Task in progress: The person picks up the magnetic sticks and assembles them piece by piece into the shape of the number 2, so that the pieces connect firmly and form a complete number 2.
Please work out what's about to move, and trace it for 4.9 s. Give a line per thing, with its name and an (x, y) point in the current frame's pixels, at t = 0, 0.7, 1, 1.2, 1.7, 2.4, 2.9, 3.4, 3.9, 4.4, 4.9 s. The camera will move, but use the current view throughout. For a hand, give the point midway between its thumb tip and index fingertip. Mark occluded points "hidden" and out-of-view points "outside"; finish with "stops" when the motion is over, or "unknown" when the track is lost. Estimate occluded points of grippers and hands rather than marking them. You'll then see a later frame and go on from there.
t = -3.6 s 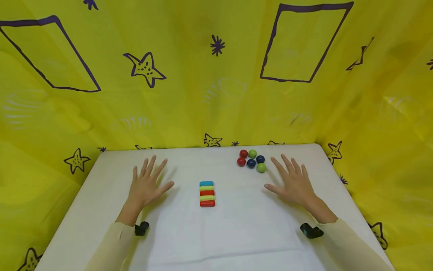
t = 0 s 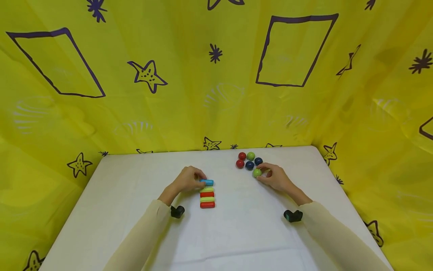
light blue magnetic stick: (206, 182) (218, 177) (225, 178) (228, 178) (235, 179) (236, 179) (238, 180) stops
green magnetic ball: (257, 173) (249, 178) (248, 180) (247, 179) (245, 179) (246, 179) (249, 180) stops
left hand: (209, 183) (220, 179) (227, 180) (229, 180) (236, 180) (238, 180) (241, 168) (244, 164) (246, 165) (242, 165) (238, 165)
right hand: (261, 174) (252, 179) (252, 180) (251, 180) (248, 181) (249, 181) (251, 180) stops

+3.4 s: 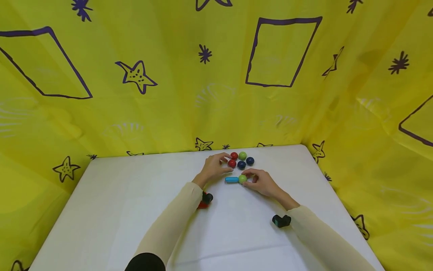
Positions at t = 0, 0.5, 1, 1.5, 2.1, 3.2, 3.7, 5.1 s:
light blue magnetic stick: (231, 180) (232, 180) (232, 180) (232, 179) (232, 179) (230, 178) (229, 178) (208, 168)
green magnetic ball: (242, 179) (243, 179) (243, 179) (242, 179) (242, 178) (241, 177) (240, 177) (218, 167)
red magnetic ball: (232, 163) (232, 163) (229, 163) (225, 164) (218, 171) (218, 179) (218, 178) (197, 169)
left hand: (235, 164) (238, 165) (234, 165) (230, 165) (222, 173) (221, 180) (223, 180) (202, 169)
right hand: (245, 180) (245, 180) (245, 180) (246, 180) (245, 179) (244, 178) (243, 178) (221, 167)

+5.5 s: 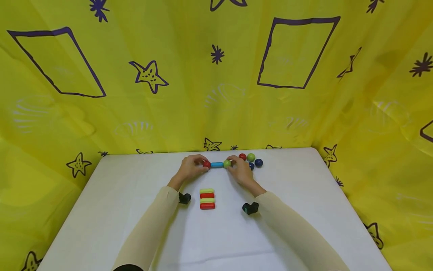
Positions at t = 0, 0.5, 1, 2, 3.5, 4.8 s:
yellow-green magnetic stick: (207, 190) (207, 190) (207, 190) (207, 190) (206, 190) (237, 186)
right hand: (230, 164) (231, 164) (231, 163) (214, 179) (208, 192) (238, 186)

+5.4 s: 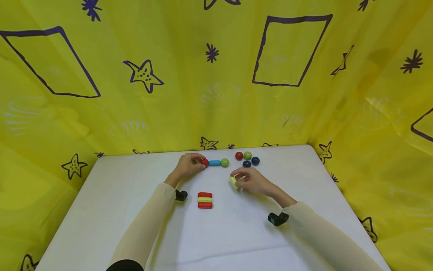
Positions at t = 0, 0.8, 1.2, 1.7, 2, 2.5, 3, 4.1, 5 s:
yellow-green magnetic stick: (234, 182) (227, 172) stops
right hand: (236, 181) (229, 169) (228, 170) (229, 170) (229, 170) (234, 167) (252, 163) (260, 158) (258, 161)

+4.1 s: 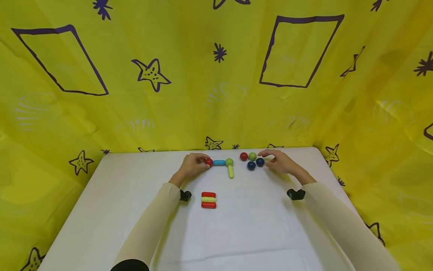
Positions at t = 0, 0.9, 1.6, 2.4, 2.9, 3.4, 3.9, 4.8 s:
dark blue magnetic ball: (260, 162) (260, 162) (261, 162) (254, 168) (241, 175) (235, 181) stops
right hand: (265, 160) (263, 162) (264, 163) (257, 170) (244, 177) (238, 183) stops

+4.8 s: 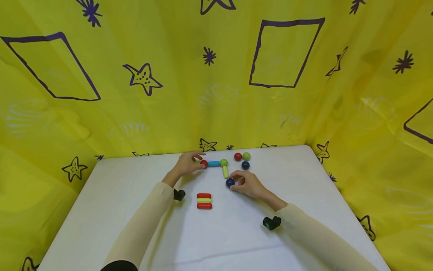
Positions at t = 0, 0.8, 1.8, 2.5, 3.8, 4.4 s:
left hand: (209, 161) (227, 168) (230, 175) (230, 173) (230, 173) (223, 174)

